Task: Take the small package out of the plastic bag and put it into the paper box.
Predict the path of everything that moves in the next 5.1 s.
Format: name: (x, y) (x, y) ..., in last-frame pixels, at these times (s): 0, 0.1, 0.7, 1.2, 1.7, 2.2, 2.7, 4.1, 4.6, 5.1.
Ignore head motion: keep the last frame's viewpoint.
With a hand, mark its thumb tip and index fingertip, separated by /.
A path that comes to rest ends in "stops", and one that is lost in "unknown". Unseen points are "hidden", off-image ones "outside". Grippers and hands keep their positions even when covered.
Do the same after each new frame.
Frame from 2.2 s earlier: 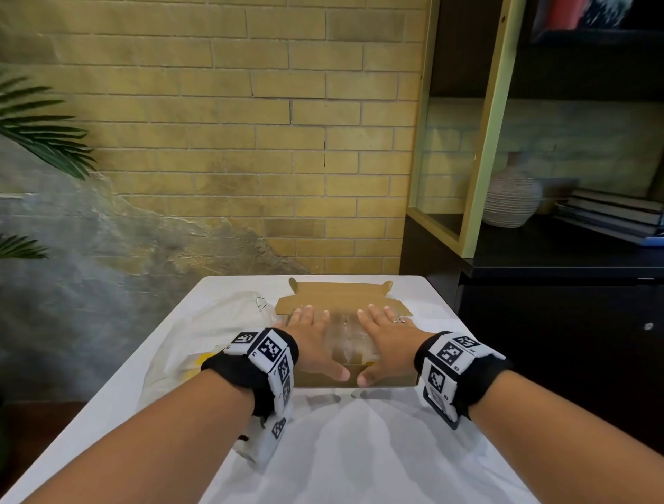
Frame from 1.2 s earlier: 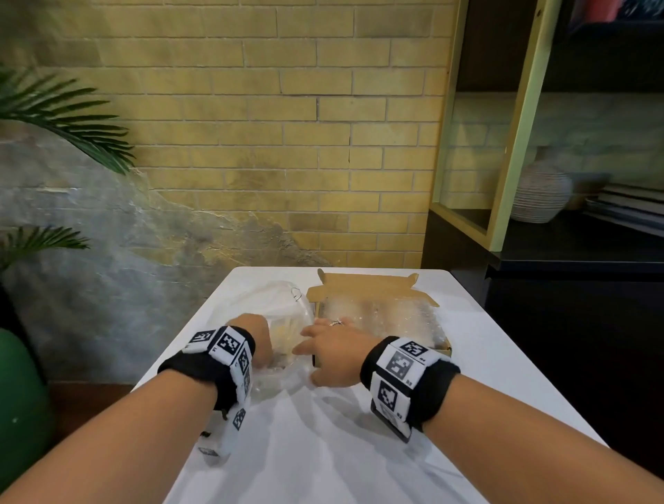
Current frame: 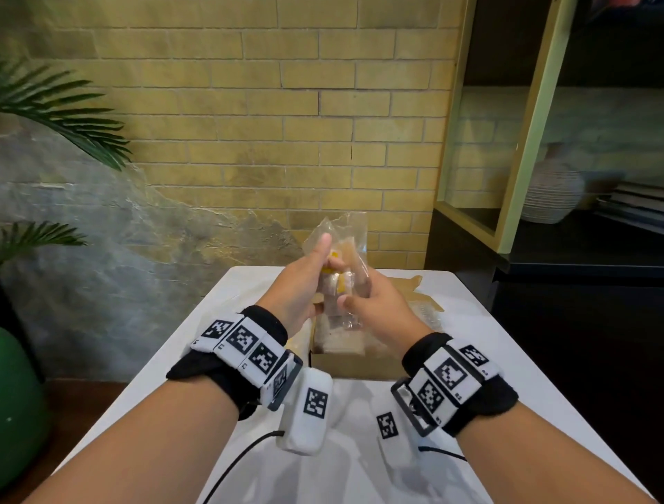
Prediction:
bunch of clear packets with yellow labels: (340, 268) (346, 268) (363, 266) (356, 264) (356, 256) (333, 250) (313, 244) (325, 243) (364, 273) (345, 264)
clear packet with yellow label: hidden hidden hidden hidden hidden hidden hidden hidden (368, 258) (394, 255)
left hand: (334, 235)/(347, 268) (340, 253)/(352, 265) (364, 281)/(372, 265) (362, 281)/(368, 253) (371, 282)/(368, 249) (351, 270)/(350, 237) (330, 255)/(321, 223) (330, 264)/(340, 241) (378, 295)/(361, 264) (354, 270)/(351, 255)
right hand: (337, 298)/(331, 269) (342, 296)/(343, 261) (366, 279)/(373, 262) (384, 269)/(371, 251) (370, 272)/(370, 249) (396, 263)/(389, 245) (394, 320)/(385, 321) (380, 318)/(376, 312) (362, 266)/(372, 262) (392, 269)/(391, 252)

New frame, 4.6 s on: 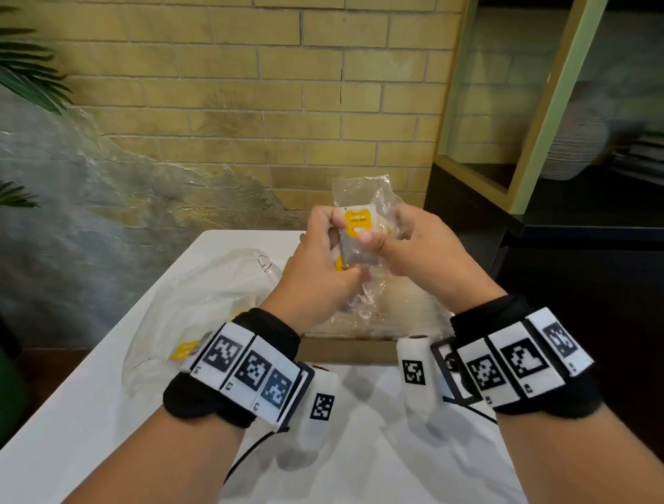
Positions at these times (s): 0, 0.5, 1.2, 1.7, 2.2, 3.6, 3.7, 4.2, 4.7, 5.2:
bunch of clear packets with yellow labels: (355, 241) (330, 229) (311, 208) (358, 230) (361, 219) (421, 227) (452, 204) (445, 202) (439, 203) (443, 199)
clear packet with yellow label: (360, 221) (393, 217) hidden hidden hidden hidden hidden hidden hidden hidden
clear packet with yellow label: hidden hidden hidden (348, 254) (350, 247) (356, 239) (358, 264) (372, 288) (384, 277) (386, 306)
left hand: (371, 267)/(350, 228) (341, 236)/(338, 217) (300, 235)/(307, 185) (352, 254)/(359, 223) (354, 247)/(358, 250) (328, 226)/(339, 227) (340, 238)/(353, 242) (362, 277)/(367, 276) (368, 267)/(378, 269) (369, 283)/(378, 280)
right hand: (352, 231)/(365, 226) (389, 234)/(389, 212) (386, 280)/(373, 275) (377, 227)/(379, 223) (383, 222)/(385, 217) (427, 220)/(428, 209) (462, 200)/(466, 193) (460, 194)/(465, 190) (454, 197)/(460, 193) (457, 193)/(465, 187)

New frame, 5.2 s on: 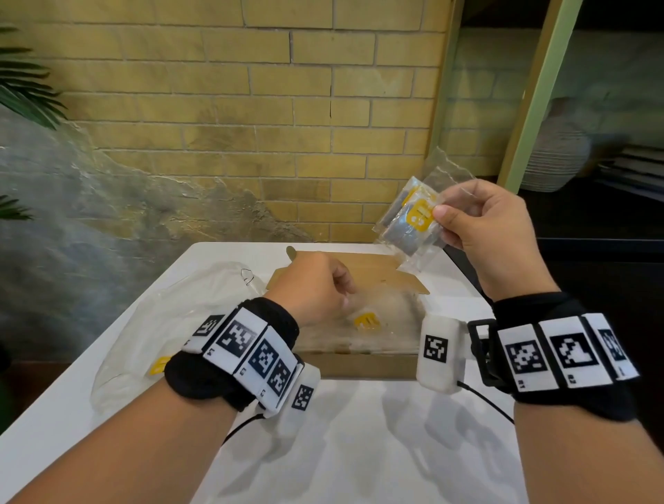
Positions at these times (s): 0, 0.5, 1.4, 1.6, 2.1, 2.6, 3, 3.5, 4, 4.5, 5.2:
bunch of clear packets with yellow labels: (417, 213) (413, 216) (407, 218) (406, 218) (382, 237) (340, 222) (293, 198) (316, 208) (321, 211) (321, 211) (340, 231)
clear packet with yellow label: hidden hidden hidden hidden (388, 239) (357, 224) (363, 268) (359, 313) (333, 314) hidden hidden
left hand: (348, 296)/(357, 293) (344, 307)/(361, 310) (342, 290)/(362, 299) (342, 304)/(364, 318) (377, 276)/(378, 244) (335, 233)/(345, 226) (290, 204)/(292, 202) (305, 213)/(301, 226) (312, 218)/(308, 236) (308, 217)/(304, 235) (317, 238)/(324, 248)
right hand: (431, 207)/(436, 202) (426, 208)/(430, 203) (423, 211)/(427, 206) (422, 212)/(426, 207) (399, 226)/(399, 222) (363, 249)/(368, 236) (384, 267)/(377, 265) (370, 295)/(355, 293) (346, 300)/(332, 294) (360, 309)/(346, 318) (344, 281)/(347, 278)

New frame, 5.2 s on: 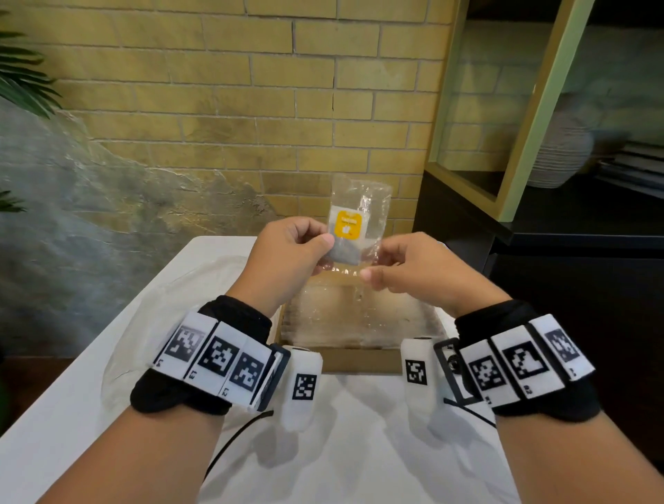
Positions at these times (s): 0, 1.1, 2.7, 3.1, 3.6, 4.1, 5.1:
clear packet with yellow label: hidden hidden (241, 334) (226, 323) (314, 247) (366, 221) (437, 185)
left hand: (328, 233)/(336, 243) (345, 288)/(348, 292) (223, 341)/(216, 336) (209, 292)/(207, 307) (308, 225)/(311, 237) (351, 253)/(350, 241) (335, 270)/(352, 272)
right hand: (356, 276)/(358, 273) (385, 278)/(367, 285) (349, 373)/(346, 304) (343, 340)/(339, 288) (306, 274)/(301, 248) (383, 217)/(361, 222) (452, 195)/(452, 196)

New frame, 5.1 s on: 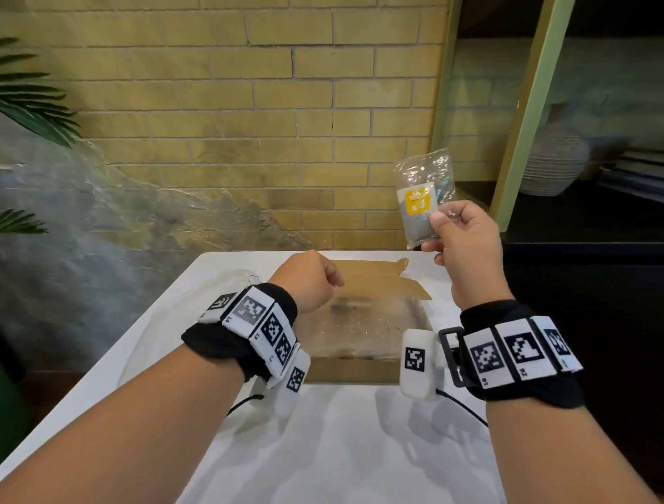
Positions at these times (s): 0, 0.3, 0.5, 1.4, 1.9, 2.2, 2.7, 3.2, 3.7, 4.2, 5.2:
clear packet with yellow label: (421, 201) (379, 236) (360, 265) hidden hidden hidden hidden hidden hidden hidden hidden
bunch of clear packets with yellow labels: hidden hidden hidden hidden (231, 338) (231, 338) (247, 330) (244, 324) (228, 275) (316, 253) (335, 240)
left hand: (329, 283)/(346, 285) (333, 295)/(344, 296) (327, 284)/(338, 289) (287, 278)/(297, 283) (224, 319)/(218, 319) unknown
right hand: (437, 210)/(436, 211) (401, 234)/(395, 238) (386, 255)/(373, 259) (332, 324)/(333, 295) (324, 333)/(323, 301) (333, 318)/(328, 290) (342, 312)/(337, 285) (333, 315)/(329, 288) (324, 304)/(320, 276) (330, 290)/(320, 251) (363, 232)/(367, 235)

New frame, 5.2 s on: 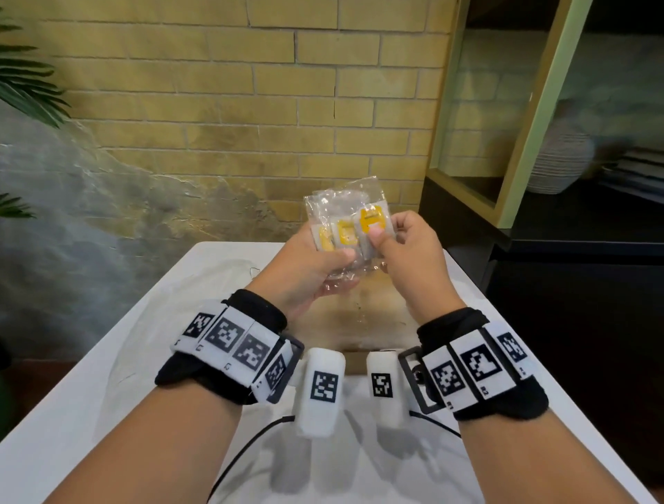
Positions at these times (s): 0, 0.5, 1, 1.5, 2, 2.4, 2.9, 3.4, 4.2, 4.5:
bunch of clear packets with yellow labels: (344, 231) (275, 202) (276, 203) (283, 215) (290, 222) (293, 220) (297, 223) (338, 246) (453, 188) (467, 185)
clear packet with yellow label: (372, 220) (371, 247) hidden hidden hidden hidden hidden hidden hidden hidden
clear packet with yellow label: hidden hidden hidden hidden hidden hidden hidden hidden (355, 204) (369, 255)
left hand: (354, 247)/(354, 223) (298, 218)/(291, 190) (300, 217)/(294, 188) (301, 234)/(292, 197) (302, 243)/(289, 208) (307, 240)/(302, 201) (312, 240)/(316, 213) (355, 278)/(346, 244) (330, 220)/(327, 221) (345, 249)/(346, 251)
right hand: (370, 223)/(375, 227) (382, 243)/(374, 242) (377, 285)/(362, 275) (343, 329)/(354, 290) (335, 320)/(359, 282) (329, 337)/(349, 293) (325, 330)/(349, 287) (326, 261)/(333, 245) (429, 196)/(435, 192) (448, 192)/(453, 184)

